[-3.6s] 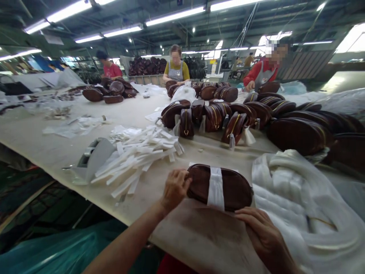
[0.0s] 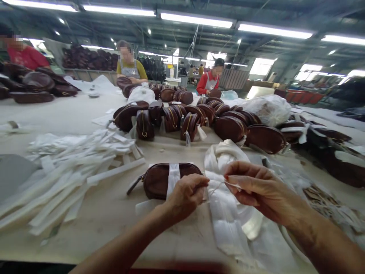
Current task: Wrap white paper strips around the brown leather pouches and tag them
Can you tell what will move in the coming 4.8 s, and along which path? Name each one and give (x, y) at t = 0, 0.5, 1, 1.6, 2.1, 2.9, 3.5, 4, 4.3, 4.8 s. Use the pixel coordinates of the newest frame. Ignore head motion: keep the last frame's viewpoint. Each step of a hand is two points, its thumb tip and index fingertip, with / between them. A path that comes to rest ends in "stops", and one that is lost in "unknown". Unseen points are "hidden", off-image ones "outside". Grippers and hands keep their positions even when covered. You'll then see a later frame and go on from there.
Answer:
brown hang tag with string: (234, 190) (222, 196) (204, 197) (184, 212) (177, 219) (194, 200) (180, 217) (160, 217) (156, 208) (151, 195)
left hand: (205, 190)/(212, 185) (206, 214)/(213, 211) (212, 184)/(209, 187) (189, 168)/(182, 166) (185, 171)/(188, 174) (189, 172)/(192, 176) (184, 190)/(181, 190) (159, 196)/(161, 200) (151, 196)/(153, 198) (136, 186)/(138, 185)
right hand: (229, 178)/(227, 177) (218, 182)/(217, 181) (208, 175)/(203, 173) (186, 209)/(183, 222) (185, 222)/(171, 207) (179, 210)/(180, 186) (178, 222)/(175, 217) (166, 208)/(164, 218) (155, 199)/(155, 196) (141, 180)/(149, 188)

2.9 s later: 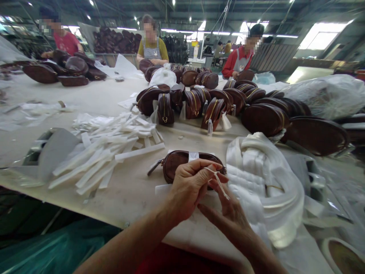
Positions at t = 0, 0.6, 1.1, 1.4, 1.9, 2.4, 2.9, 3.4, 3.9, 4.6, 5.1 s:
brown hang tag with string: (220, 198) (201, 210) (180, 206) (176, 196) (170, 182) (174, 161) (175, 160) (176, 159) (177, 160) (174, 158) hidden
left hand: (219, 166)/(220, 171) (209, 185)/(205, 183) (181, 186)/(182, 190) (172, 184)/(174, 186) (156, 169)/(157, 169) (161, 165)/(166, 161) (160, 166)/(163, 158) (159, 167)/(160, 164) (160, 170)/(160, 162) (149, 161)/(147, 164) (147, 161)/(147, 161)
right hand: (201, 203)/(202, 178) (197, 214)/(194, 207) (185, 198)/(182, 207) (175, 187)/(174, 183) (161, 166)/(168, 174) (162, 150)/(166, 155) (160, 151)/(164, 155) (160, 151)/(164, 157) (158, 157)/(164, 161) (159, 158)/(160, 162) (156, 160)/(158, 164)

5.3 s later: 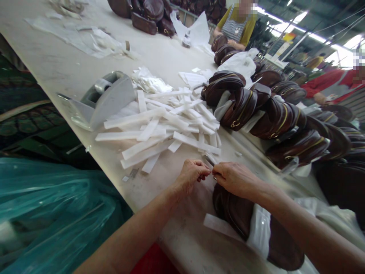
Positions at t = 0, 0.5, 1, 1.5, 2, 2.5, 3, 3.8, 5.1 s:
brown hang tag with string: hidden hidden hidden (247, 198) (245, 199) (229, 192) (222, 170) (221, 167) (210, 165)
left hand: (209, 173)/(209, 173) (213, 171)/(211, 176) (213, 171)/(211, 176) (213, 171)/(212, 175) (214, 170)/(214, 173) (209, 162)/(207, 167) (207, 168)/(207, 152) (217, 163)/(205, 145) (207, 156)/(203, 150)
right hand: (217, 175)/(216, 181) (219, 175)/(216, 179) (216, 176)/(212, 179) (219, 175)/(216, 179) (220, 173)/(217, 179) (215, 177)/(217, 176) (232, 176)/(222, 169) (223, 163)/(219, 162) (213, 153)/(210, 153)

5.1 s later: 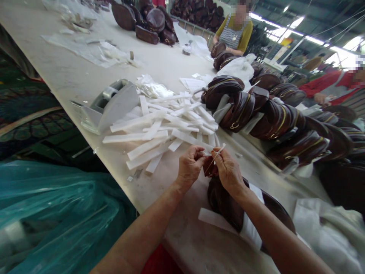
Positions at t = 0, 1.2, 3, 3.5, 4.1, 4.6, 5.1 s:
brown leather pouch with white band: (251, 214) (285, 230) hidden hidden hidden hidden hidden
brown leather pouch with gold zipper: (239, 112) (239, 112) (239, 112) (242, 112) (258, 168) (277, 239) (255, 218)
right hand: (213, 153)/(210, 154) (275, 210)/(265, 199) (259, 234)/(252, 233) unknown

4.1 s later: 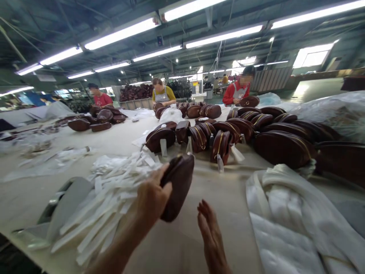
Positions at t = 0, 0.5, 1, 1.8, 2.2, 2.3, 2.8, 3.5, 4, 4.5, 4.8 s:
brown leather pouch with gold zipper: (177, 187) (200, 243) (192, 233) (206, 232) (176, 228) (177, 229) (197, 231) (197, 232) (198, 236) (194, 229) (199, 232)
narrow white paper strip: hidden hidden (150, 190) (150, 190) (140, 193) (141, 192) (183, 190) (191, 197) (196, 201) (200, 203) (205, 205)
wide white paper strip: hidden outside outside outside outside outside outside outside outside (199, 266) outside
left hand: (166, 181)/(167, 166) (207, 270)/(206, 238) (190, 230)/(189, 222) (199, 229)/(193, 211) (189, 221)/(197, 205) (189, 221)/(197, 204) (190, 233)/(188, 220) (198, 223)/(193, 208) (198, 225)/(199, 203) (188, 218)/(194, 199) (196, 218)/(196, 201)
right hand: (201, 215)/(201, 202) (207, 228)/(201, 214) (197, 233)/(194, 226) (168, 206)/(170, 196) (148, 211)/(144, 205) (146, 208)/(143, 204) (179, 195)/(178, 194) (196, 226)/(193, 200) (208, 217)/(205, 200) outside outside

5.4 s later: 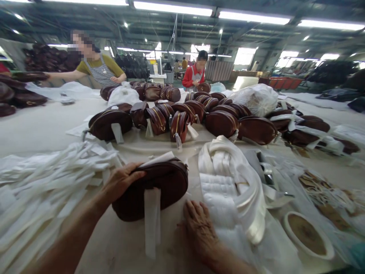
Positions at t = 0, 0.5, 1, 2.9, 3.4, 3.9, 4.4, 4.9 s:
brown leather pouch with gold zipper: (151, 190) (178, 204) (179, 203) (179, 205) (180, 205) (179, 205) stops
wide white paper strip: (152, 221) (173, 210) (179, 212) (173, 214) (175, 216) (181, 215) (180, 215) (181, 219)
left hand: (145, 171)/(146, 166) (181, 181)/(174, 185) (180, 183)/(176, 186) (173, 178)/(171, 175) (174, 180)/(172, 178) (174, 175)/(170, 178) (171, 179)/(167, 185) (172, 214)/(186, 201)
right hand: (182, 222)/(182, 206) (173, 250)/(171, 231) (198, 213)/(194, 226) (180, 202)/(168, 200) (184, 211)/(174, 216) (190, 209)/(172, 209) (187, 209)/(173, 211) (188, 209)/(177, 215)

